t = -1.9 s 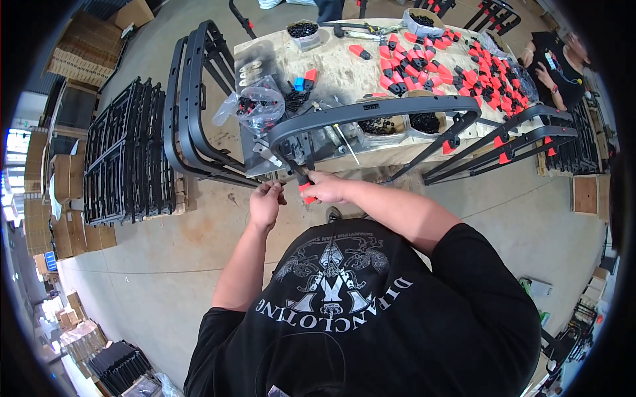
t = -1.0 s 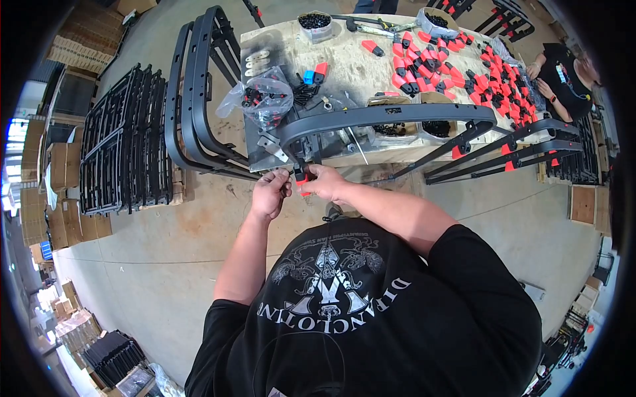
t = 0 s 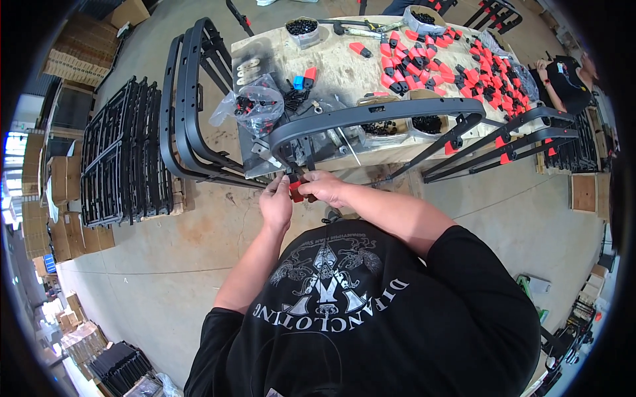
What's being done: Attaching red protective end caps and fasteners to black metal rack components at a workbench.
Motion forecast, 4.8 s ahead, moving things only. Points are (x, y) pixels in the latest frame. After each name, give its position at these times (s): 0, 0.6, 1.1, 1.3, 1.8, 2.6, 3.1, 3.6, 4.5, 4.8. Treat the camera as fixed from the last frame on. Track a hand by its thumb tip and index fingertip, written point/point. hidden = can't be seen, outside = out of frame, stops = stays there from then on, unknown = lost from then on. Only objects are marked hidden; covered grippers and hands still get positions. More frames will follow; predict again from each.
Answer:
red and black end cap: (296, 190) (299, 181) (300, 174) (299, 176) stops
left hand: (285, 177)/(285, 174) (307, 192)/(304, 183) (299, 188)/(300, 180) (292, 184)/(292, 177) (288, 176)/(286, 177) stops
right hand: (297, 191)/(298, 189) (311, 156)/(298, 173) (306, 181)/(305, 184) (304, 180)/(304, 181) (302, 176)/(302, 170) (302, 176)/(303, 170) (300, 172)/(303, 170) (296, 163)/(300, 176) stops

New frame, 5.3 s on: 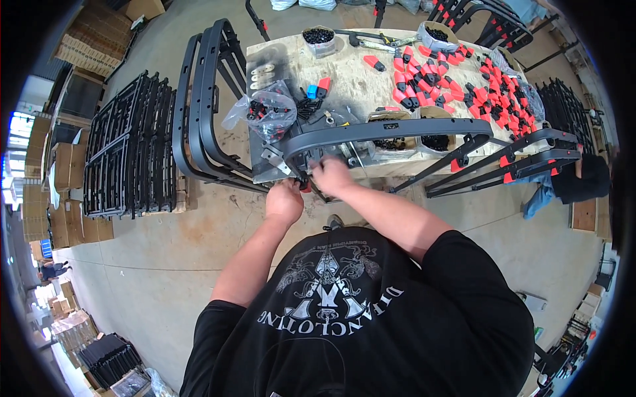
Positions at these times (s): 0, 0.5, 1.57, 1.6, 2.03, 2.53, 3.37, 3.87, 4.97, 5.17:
yellow and black T-handle hex wrench: (356, 154) hidden (302, 207) (298, 208) (278, 197) (285, 190) (309, 216) stops
metal ratchet wrench: hidden (353, 148) (421, 196) (425, 196) (420, 214) (396, 230) (409, 230) (388, 231) hidden hidden
left hand: (297, 184)/(294, 188) (296, 185)/(293, 186) (313, 207)/(306, 202) (304, 207)/(296, 204) (273, 181)/(275, 188) (278, 176)/(282, 180) (255, 274)/(252, 268) (280, 256)/(279, 257) (300, 215)/(295, 213) (300, 213)/(295, 213)
right hand: (314, 163)/(320, 165) (344, 153)/(346, 149) (408, 203)/(410, 193) (414, 204)/(414, 195) (411, 219)/(412, 216) (386, 234)/(394, 235) (394, 232)/(401, 236) (383, 237)/(390, 237) (376, 355)/(370, 357) (379, 356)/(374, 358)

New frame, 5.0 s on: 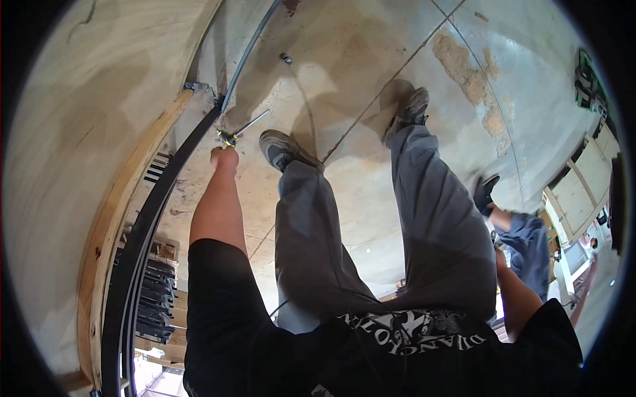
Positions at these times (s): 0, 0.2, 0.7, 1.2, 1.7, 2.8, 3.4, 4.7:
yellow and black T-handle hex wrench: (236, 135) (230, 132) (246, 123) (237, 263) outside outside outside outside
metal ratchet wrench: hidden hidden hidden (489, 233) (597, 184) hidden hidden hidden
left hand: (224, 147)/(219, 148) (225, 139)/(221, 143) (246, 129)/(239, 138) (243, 237)/(231, 229) outside outside outside outside
right hand: (481, 241)/(475, 243) (485, 241)/(480, 242) (485, 248)/(483, 247) (482, 239)/(482, 239) (593, 200)/(585, 174) unknown

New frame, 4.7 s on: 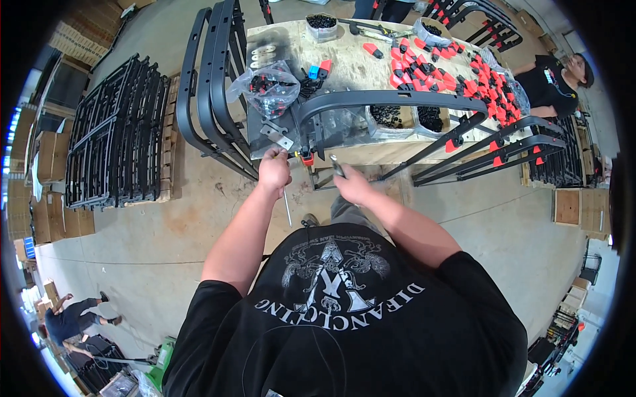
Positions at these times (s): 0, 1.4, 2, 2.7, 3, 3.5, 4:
metal ratchet wrench: (339, 170) (314, 190) (313, 190) (318, 187) (315, 189) (323, 179) (318, 185)
right hand: (336, 178)/(340, 173) (308, 170)/(311, 174) (310, 170)/(312, 177) (306, 174)/(307, 181) (306, 179)/(309, 182) (317, 171)/(323, 172) (308, 181)/(312, 187)

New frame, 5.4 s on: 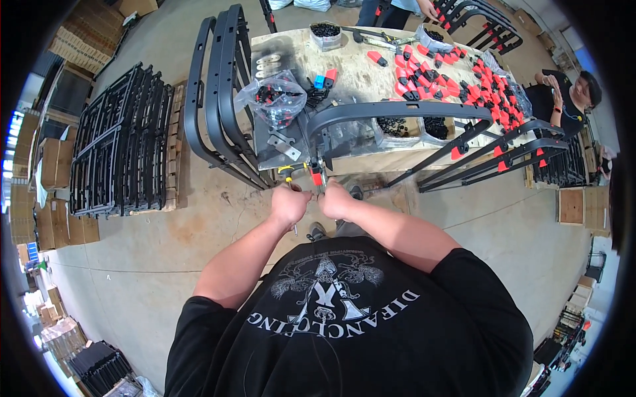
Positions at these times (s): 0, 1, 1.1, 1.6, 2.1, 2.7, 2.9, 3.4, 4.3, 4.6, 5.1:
yellow and black T-handle hex wrench: (288, 181) (289, 178) (288, 178) (287, 179) (290, 178) (289, 178) (287, 180) (321, 201) (464, 180) (475, 169) (464, 154)
metal ratchet wrench: (326, 192) (328, 200) (328, 201) (320, 198) (325, 186) (413, 212) (425, 226) (451, 196) (459, 159) (439, 159) (452, 172)
left hand: (310, 196)/(301, 197) (307, 187)/(301, 190) (308, 189)/(301, 191) (306, 192)/(301, 194) (302, 185)/(295, 186) (307, 164)/(285, 156) (299, 165)/(279, 159) (331, 199)/(319, 190) (457, 164)/(455, 166) (448, 160)/(437, 149) (463, 161)/(451, 153)
right hand: (319, 195)/(331, 186) (311, 190)/(314, 193) (312, 192)/(315, 194) (318, 203)/(331, 184) (316, 200)/(330, 182) (405, 214)/(407, 213) (419, 222)/(420, 225) (448, 201)/(446, 197) (472, 167)/(461, 156) (472, 162)/(471, 152) (469, 141)/(462, 146)

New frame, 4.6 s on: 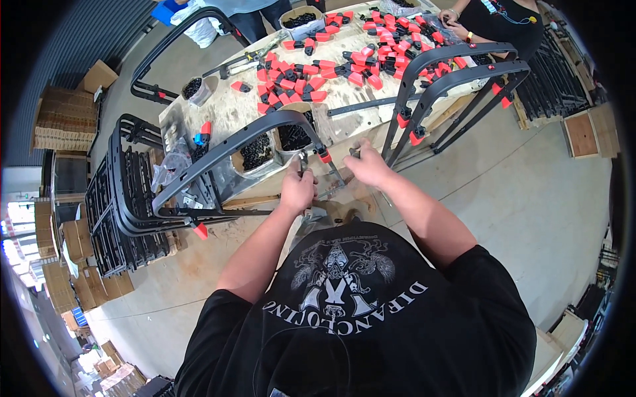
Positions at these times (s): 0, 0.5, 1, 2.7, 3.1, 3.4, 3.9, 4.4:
yellow and black T-handle hex wrench: (362, 161) (346, 146) (344, 146) (351, 149) stops
metal ratchet wrench: (302, 171) (316, 182) (310, 177) (329, 181) (332, 180) (328, 178) (312, 169) (329, 185)
left hand: (309, 170)/(301, 159) (321, 166)/(317, 158) (313, 160)/(318, 161) (335, 181)/(331, 185) (333, 174)/(335, 178) (333, 178)/(332, 183) (322, 161)/(325, 166) (335, 176)/(332, 180)
right hand: (346, 156)/(354, 140) (345, 129)/(342, 137) (343, 129)/(339, 136) (337, 139)/(347, 144) (330, 144)/(353, 142) stops

